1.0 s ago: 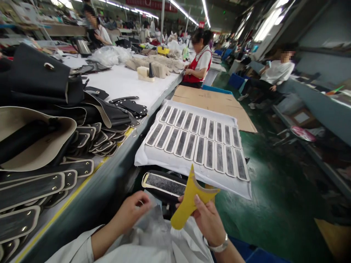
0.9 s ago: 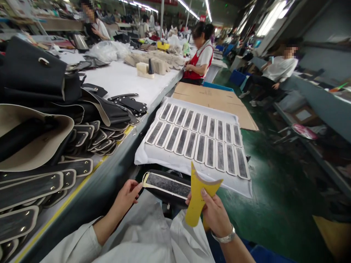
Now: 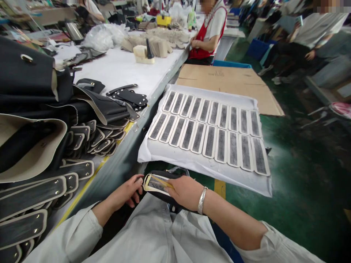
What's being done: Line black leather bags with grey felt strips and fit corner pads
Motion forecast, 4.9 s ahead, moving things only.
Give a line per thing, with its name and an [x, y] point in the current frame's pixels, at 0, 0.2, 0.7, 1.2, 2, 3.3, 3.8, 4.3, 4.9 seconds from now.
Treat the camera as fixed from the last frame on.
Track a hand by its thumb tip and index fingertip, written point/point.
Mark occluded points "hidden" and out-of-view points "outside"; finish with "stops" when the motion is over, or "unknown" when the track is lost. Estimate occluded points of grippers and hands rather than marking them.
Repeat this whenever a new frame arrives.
yellow plastic scraper: [163, 182] [166, 180] [165, 183] [160, 179] [164, 178] [160, 179] [165, 178] [169, 180] [170, 180]
black leather bag with grey felt strip: [169, 188] [171, 188] [171, 191] [171, 191] [173, 192] [170, 191] [177, 191] [171, 190] [172, 189]
left hand: [144, 178]/[145, 175] [133, 171]/[133, 175] [147, 180]/[143, 185] [148, 180]/[145, 180] [153, 183]/[148, 185] [147, 184]/[145, 187] unknown
right hand: [167, 187]/[169, 189] [168, 185]/[171, 188] [167, 189]/[171, 194] [165, 186]/[169, 188] [172, 188]/[172, 187] [168, 188]/[170, 186] [172, 187]/[174, 189] stops

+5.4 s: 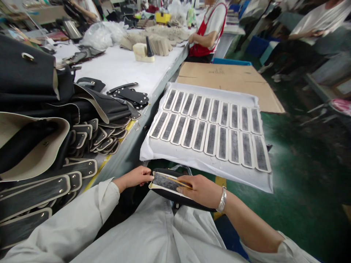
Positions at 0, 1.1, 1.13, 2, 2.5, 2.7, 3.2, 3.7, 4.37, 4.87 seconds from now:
yellow plastic scraper: [180, 183] [176, 199] [178, 197] [148, 163] [149, 163] [149, 165] [149, 165] [158, 158] [168, 217] [159, 221]
left hand: [155, 178]/[147, 180] [152, 178]/[155, 169] stops
right hand: [179, 188]/[177, 185] [177, 207]/[180, 195] [178, 204]/[181, 193] [145, 173]/[153, 172] [149, 173]/[150, 162] [148, 173]/[149, 160] [152, 176]/[149, 164] [154, 168]/[160, 161] [162, 214]/[163, 207] [150, 210]/[155, 214]

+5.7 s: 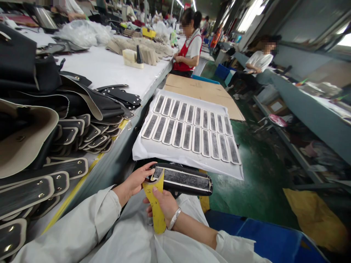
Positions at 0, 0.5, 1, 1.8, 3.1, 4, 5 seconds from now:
yellow plastic scraper: [156, 201] [153, 196] [159, 193] [166, 195] [225, 179] [191, 154] [195, 153]
right hand: [153, 184]/[150, 193] [154, 182]/[147, 190] [158, 181]/[151, 188] [164, 183]/[158, 192] [228, 170]/[217, 176] [192, 160]/[190, 151] [154, 179]/[154, 164]

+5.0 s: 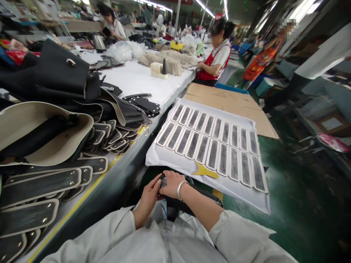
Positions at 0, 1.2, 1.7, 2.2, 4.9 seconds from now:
black leather bag with grey felt strip: [184, 200] hidden hidden [176, 187] [188, 205]
black leather base panel with studs: [74, 164] [63, 167] [89, 162] [176, 202] [189, 195]
right hand: [159, 189]/[162, 174] [96, 169]/[89, 161] [112, 161]/[109, 157] [203, 189]/[201, 185] [183, 215]/[188, 177]

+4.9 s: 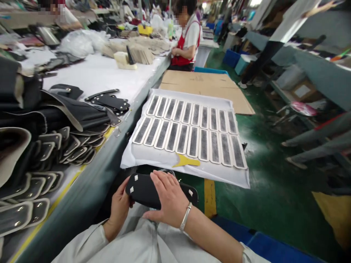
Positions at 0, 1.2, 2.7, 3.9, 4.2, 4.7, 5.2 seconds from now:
black leather bag with grey felt strip: [162, 202] [151, 196] [144, 193] [144, 194] [145, 192] [146, 192] [148, 191]
black leather base panel with studs: [161, 191] [155, 191] [149, 186] [149, 186] [150, 186] [151, 186] [153, 186]
left hand: [130, 183]/[130, 177] [126, 191]/[130, 179] [123, 187]/[128, 179] [124, 186]/[129, 179] stops
right hand: [145, 218]/[151, 174] [135, 194]/[130, 183] [135, 176]/[135, 173] [134, 177]/[134, 172] [135, 177]/[132, 171] [135, 178]/[130, 173] [135, 173]/[138, 176]

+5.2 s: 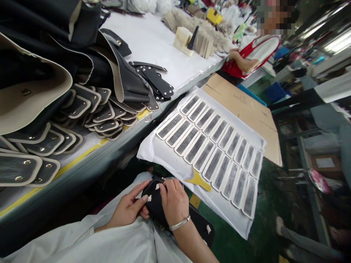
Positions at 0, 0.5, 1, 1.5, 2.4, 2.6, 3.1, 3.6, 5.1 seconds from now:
black leather bag with grey felt strip: [172, 216] [172, 215] [170, 221] [172, 220] [174, 223] [180, 231] [175, 232] [175, 230] [182, 230]
black leather base panel with studs: [179, 213] [180, 212] [178, 214] [178, 213] [179, 216] [184, 222] [180, 221] [178, 218] [184, 222]
left hand: [150, 195]/[147, 182] [151, 195]/[147, 182] [147, 198]/[146, 181] [146, 199]/[146, 181] [144, 203]/[156, 189] [146, 204]/[157, 190] [148, 212]/[156, 191] [148, 212]/[160, 196] unknown
right hand: [163, 185]/[163, 188] [164, 185]/[164, 190] [163, 186]/[159, 179] [156, 197]/[152, 181] [197, 233]/[201, 227] [203, 236]/[205, 238] [202, 230]/[203, 235] [200, 230]/[202, 231] [216, 247]/[214, 260]

